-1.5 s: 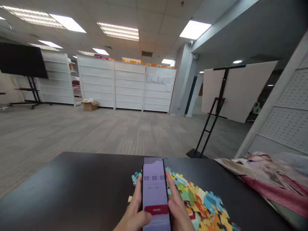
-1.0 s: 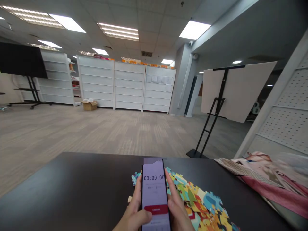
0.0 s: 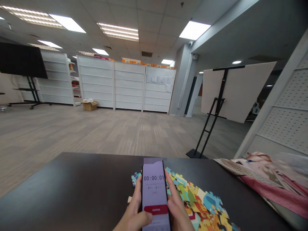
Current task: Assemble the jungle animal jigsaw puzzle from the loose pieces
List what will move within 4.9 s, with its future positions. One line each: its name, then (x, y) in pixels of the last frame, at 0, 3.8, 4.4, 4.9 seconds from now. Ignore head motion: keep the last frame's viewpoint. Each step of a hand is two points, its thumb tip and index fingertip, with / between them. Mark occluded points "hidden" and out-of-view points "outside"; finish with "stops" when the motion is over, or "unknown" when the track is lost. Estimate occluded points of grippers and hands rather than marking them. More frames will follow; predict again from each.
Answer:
pile of colorful jigsaw pieces: (190, 200) (180, 217) (170, 212) (178, 209)
left hand: (147, 217)/(140, 177) (157, 219)/(157, 190) (140, 212)/(150, 200) outside/(173, 206)
right hand: (170, 196)/(162, 173) outside/(210, 210) outside/(173, 212) outside/(175, 218)

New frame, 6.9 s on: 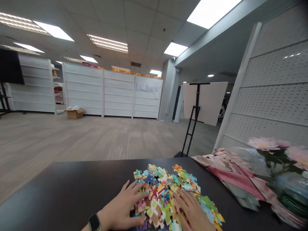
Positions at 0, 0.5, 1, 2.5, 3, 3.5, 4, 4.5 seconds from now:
pile of colorful jigsaw pieces: (168, 194) (172, 192) (170, 195) (167, 198) (177, 202) (178, 193) (174, 195) (165, 190)
cream, blue and green puzzle piece: hidden hidden hidden hidden (127, 198) (131, 190) (132, 195) (133, 200)
left hand: (145, 227)/(151, 196) (143, 230)/(155, 203) (160, 175)/(156, 165) (133, 205)/(136, 199) (126, 214)/(135, 187) (130, 202)/(139, 183) (135, 215)/(144, 204) (134, 217)/(138, 193)
right hand: (178, 211)/(171, 194) outside/(155, 197) (188, 202)/(182, 191) (183, 211)/(180, 192) outside/(141, 212) (163, 191)/(156, 188) outside (203, 205)/(201, 190)

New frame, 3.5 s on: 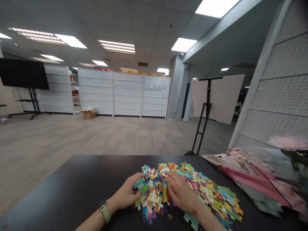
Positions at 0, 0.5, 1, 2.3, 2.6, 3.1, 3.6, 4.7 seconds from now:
pile of colorful jigsaw pieces: (185, 189) (182, 191) (173, 186) (170, 172) (174, 172) stops
cream, blue and green puzzle piece: (140, 184) (141, 188) (142, 193) (137, 181) (136, 180) (139, 179) (134, 176) (135, 176)
yellow-green puzzle piece: hidden hidden hidden (144, 192) (149, 189) (150, 184) (153, 180) (160, 176)
left hand: (139, 195)/(147, 177) (143, 206)/(152, 198) (143, 209)/(147, 187) (133, 193)/(140, 172) (136, 183)/(139, 173) (132, 180)/(132, 188) (134, 175)/(131, 177) (136, 174)/(128, 178)
right hand: (170, 186)/(163, 184) outside (214, 205)/(212, 190) (148, 202)/(142, 192) (154, 198)/(150, 193) (155, 192)/(151, 186) (157, 187)/(152, 174) (162, 171)/(162, 172)

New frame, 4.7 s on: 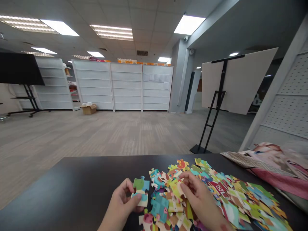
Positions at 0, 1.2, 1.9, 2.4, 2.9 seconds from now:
left hand: (143, 191)/(131, 194) (134, 183)/(130, 194) (142, 192)/(140, 196) (143, 189)/(140, 185) (140, 186)/(139, 184)
right hand: (179, 181)/(178, 181) (170, 227)/(164, 214) (173, 226)/(162, 210) (170, 198)/(167, 207) (170, 199)/(164, 205)

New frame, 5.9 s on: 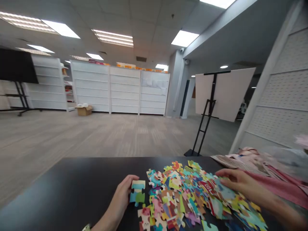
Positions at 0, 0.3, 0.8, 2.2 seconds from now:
cream, blue and green puzzle piece: (138, 192) (135, 184) (137, 180) (141, 186)
light blue patterned puzzle piece: (223, 187) (144, 194) (141, 201) (141, 211)
left hand: (133, 175)/(137, 181) (138, 185)/(134, 176) (137, 181)/(134, 174) (143, 194)/(139, 177)
right hand: (217, 179)/(212, 177) (142, 195)/(151, 190) (140, 198)/(147, 192) (145, 207)/(146, 178)

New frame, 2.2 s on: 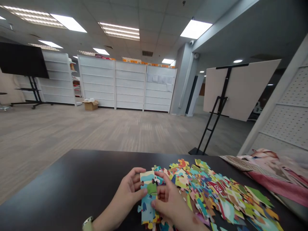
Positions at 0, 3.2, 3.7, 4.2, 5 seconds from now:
cream, blue and green puzzle piece: (148, 182) (134, 222) (133, 225) (131, 228) (134, 230)
light blue patterned puzzle piece: (148, 208) outside outside outside outside
left hand: (151, 191)/(145, 173) outside unknown
right hand: (151, 204)/(153, 174) outside outside unknown

